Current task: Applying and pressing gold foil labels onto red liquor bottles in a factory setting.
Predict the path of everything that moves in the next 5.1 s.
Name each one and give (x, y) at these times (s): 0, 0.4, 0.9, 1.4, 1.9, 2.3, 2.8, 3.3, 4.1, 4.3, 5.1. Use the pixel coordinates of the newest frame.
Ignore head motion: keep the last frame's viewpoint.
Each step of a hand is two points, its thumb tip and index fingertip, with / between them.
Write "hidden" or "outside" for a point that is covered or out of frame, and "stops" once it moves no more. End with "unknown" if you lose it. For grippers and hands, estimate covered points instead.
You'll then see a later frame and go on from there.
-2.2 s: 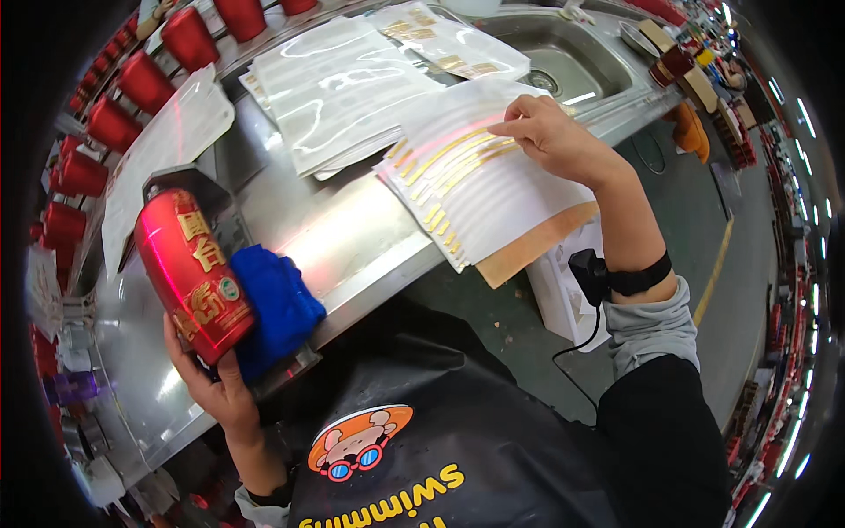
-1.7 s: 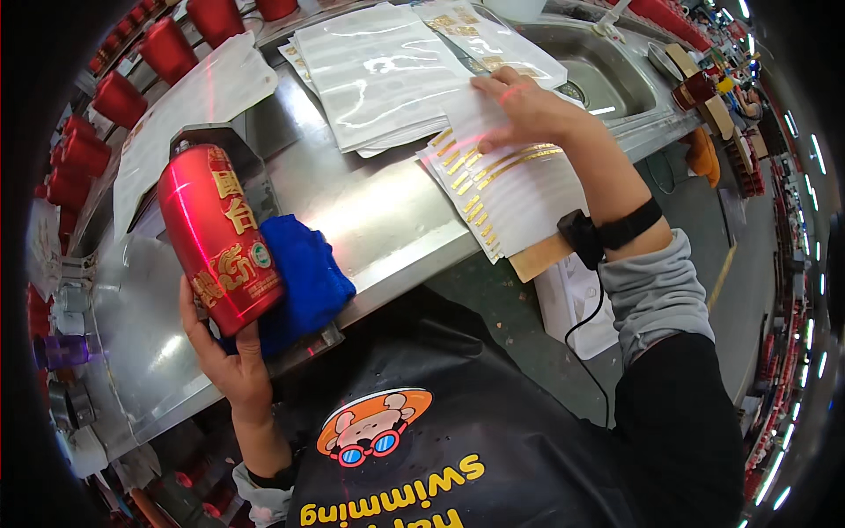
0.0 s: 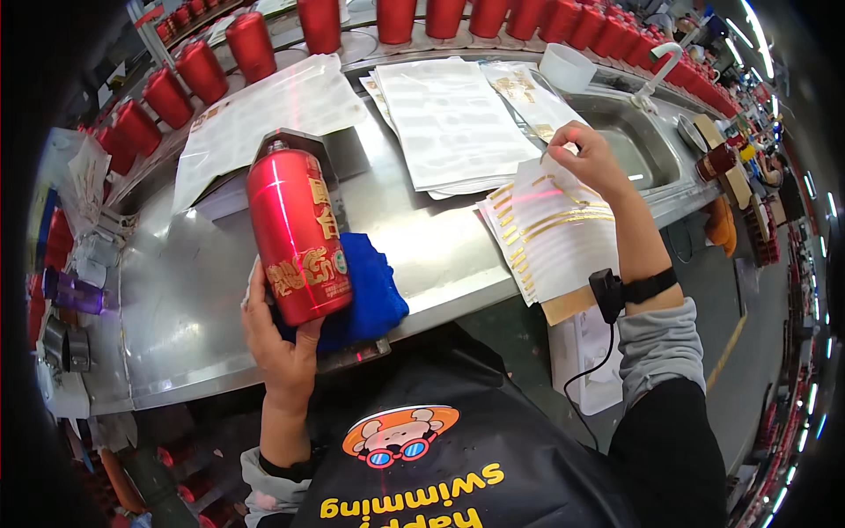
red liquor bottle: (298, 234) (294, 243) (278, 246) (288, 241) (288, 242) (288, 242) (292, 238) (295, 234) stops
thin gold foil strip: (545, 153) (383, 273) (330, 314) (334, 310) (337, 308) (335, 309) (347, 304) (359, 300) (364, 296) (355, 299) (369, 293)
left hand: (323, 313)/(257, 265) (338, 318)/(267, 271) (311, 323)/(304, 319) (305, 313)/(284, 299) (311, 309)/(287, 297) (305, 334)/(277, 327) (328, 358)/(327, 358) (338, 333)/(346, 340) (333, 339)/(342, 342) (324, 339)/(327, 341) (332, 337)/(344, 336)
right hand: (551, 152)/(553, 150) (404, 269)/(410, 266) (347, 315)/(352, 307) (355, 304)/(363, 297) (360, 302)/(367, 297) (359, 301)/(369, 295) (364, 294)/(377, 297) (368, 304)/(386, 299) (382, 294)/(402, 293) stops

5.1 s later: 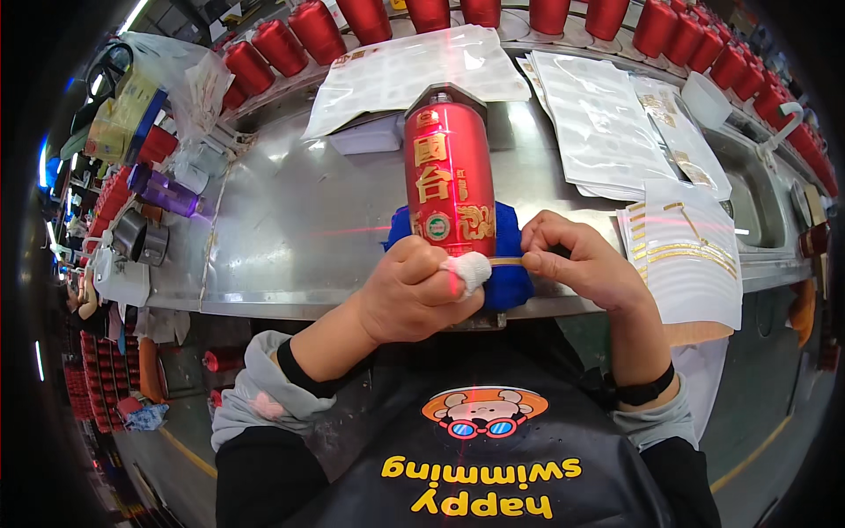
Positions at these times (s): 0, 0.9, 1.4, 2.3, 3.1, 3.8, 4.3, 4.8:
thin gold foil strip: (506, 261) (495, 263) (487, 263) (495, 262) (480, 265) (464, 266) stops
dark green squeegee: hidden hidden hidden hidden hidden (552, 252) (517, 291) (515, 301)
left hand: (452, 294)/(468, 295) (443, 290)/(455, 293) (442, 298)/(456, 297) (456, 291)/(469, 292) (439, 296)/(454, 298) (446, 261)/(413, 197) (453, 259)/(413, 194) (448, 254)/(414, 192)

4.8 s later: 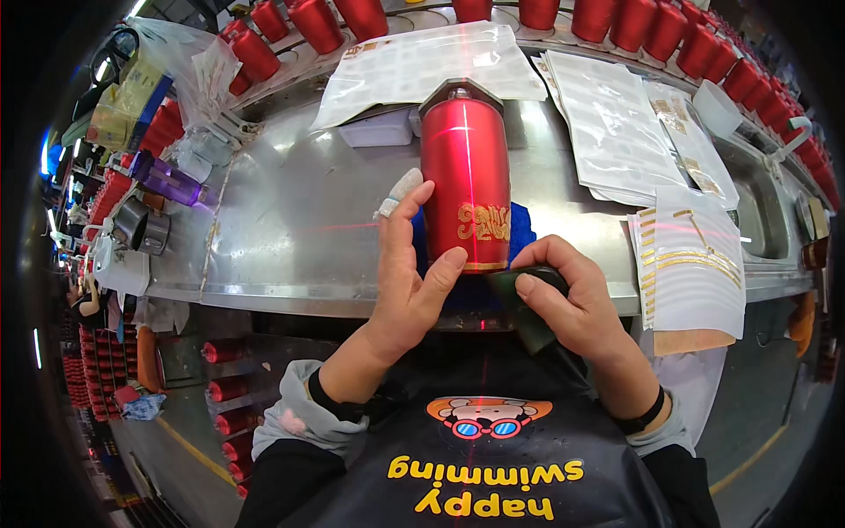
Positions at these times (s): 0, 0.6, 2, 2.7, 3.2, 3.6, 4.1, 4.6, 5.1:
red liquor bottle: (466, 183) (466, 182) (465, 182) (461, 179) (468, 179) (468, 191) (465, 180) (460, 185) (453, 195)
thin gold foil strip: (482, 267) (482, 266) (488, 266) (460, 261) (472, 267) (467, 276) (462, 261) (461, 267) (458, 286)
dark green squeegee: (527, 304) (523, 301) (536, 291) (508, 263) (514, 264) (520, 271) (514, 263) hidden hidden
left hand: (460, 253)/(427, 188) (466, 255)/(428, 188) (455, 299)/(465, 275) (457, 281)/(450, 234) (480, 273)/(442, 208) (485, 285)/(442, 207) (477, 268)/(418, 193) (472, 269)/(410, 192) (468, 280)/(405, 202)
right hand: (520, 281)/(519, 269) (519, 276)/(518, 264) (537, 263)/(531, 251) (505, 250)/(514, 239) (508, 255)/(517, 247) (515, 258)/(525, 252) (509, 248)/(516, 242) (609, 240)/(591, 215) (713, 176)/(698, 157)

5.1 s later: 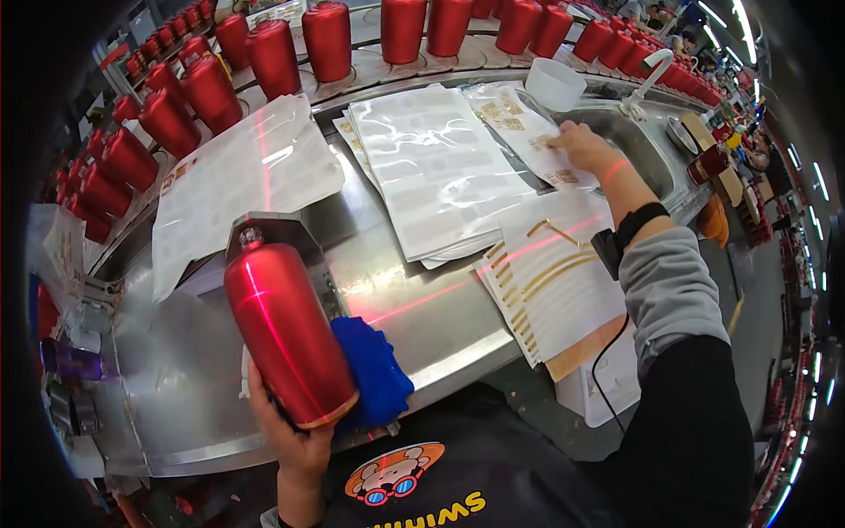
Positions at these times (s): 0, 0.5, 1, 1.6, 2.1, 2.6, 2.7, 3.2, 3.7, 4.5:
red liquor bottle: (288, 333) (291, 333) (302, 322) (294, 323) (283, 339) (300, 322) (291, 328) (292, 328) (286, 332) (293, 330)
thin gold foil strip: (330, 416) (334, 417) (342, 406) (336, 396) (328, 414) (339, 401) (332, 408) stops
gold square character label: (544, 144) (545, 112) (488, 124) (294, 305) (291, 308) (297, 308) (291, 307) (287, 309) (281, 313) (290, 308)
left hand: (334, 409)/(252, 356) (337, 416)/(250, 362) (355, 402)/(264, 348) (347, 409)/(262, 342) (305, 398)/(264, 361) (280, 298)/(240, 259) stops
right hand: (565, 155)/(544, 142) (543, 111)/(556, 114) (494, 121)/(500, 119) (293, 288)/(308, 272) (290, 291)/(308, 279) (314, 308)/(291, 267) (312, 333)/(281, 291) (312, 339)/(287, 289) (315, 352)/(288, 302) (309, 329)/(291, 276)

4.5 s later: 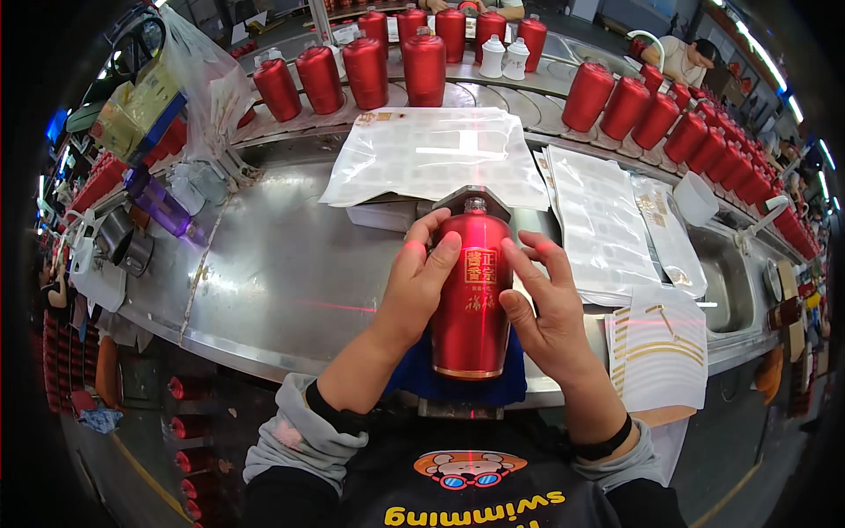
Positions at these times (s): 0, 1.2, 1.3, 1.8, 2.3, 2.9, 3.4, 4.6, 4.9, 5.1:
dark green squeegee: hidden hidden hidden hidden (501, 226) (532, 282) (558, 304) (557, 297) (571, 303) (551, 288)
left hand: (462, 243)/(447, 214) (480, 269)/(440, 217) (484, 271)/(438, 215) (471, 273)/(437, 222) (484, 382)/(467, 310) (474, 371)/(419, 294) (497, 368)/(497, 276) (482, 326)/(491, 286) (500, 325)/(508, 295) (511, 362)/(514, 310)
right hand: (497, 297)/(503, 250) (488, 312)/(495, 257) unknown

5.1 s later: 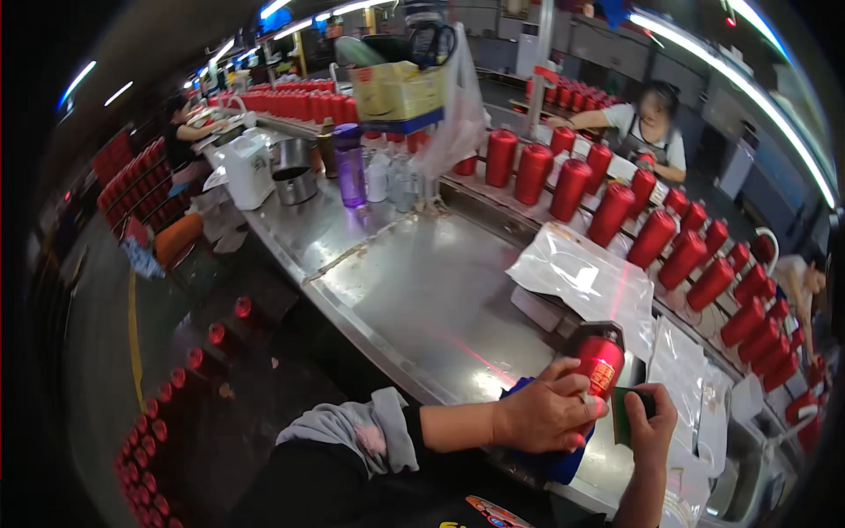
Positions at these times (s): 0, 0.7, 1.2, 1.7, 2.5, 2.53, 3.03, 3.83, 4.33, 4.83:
dark green squeegee: (627, 411) (627, 426) (622, 431) (618, 438) (611, 432) (611, 432) (612, 425) (604, 423) (612, 417) (613, 416)
left hand: (581, 445)/(604, 409) (597, 435)/(627, 381) (616, 408)/(646, 392) (619, 415)/(646, 410) (619, 409)/(646, 400) (617, 403)/(646, 392) (589, 383)/(609, 349) (570, 392)/(583, 360) stops
right hand: (629, 398)/(635, 398) (640, 405)/(634, 409) (638, 410)/(632, 413) (636, 413)/(633, 414) (623, 415)/(623, 416) (622, 415)/(623, 416) (623, 406)/(623, 407) (615, 404)/(614, 404) (620, 397)/(619, 397) (619, 395)/(619, 394)

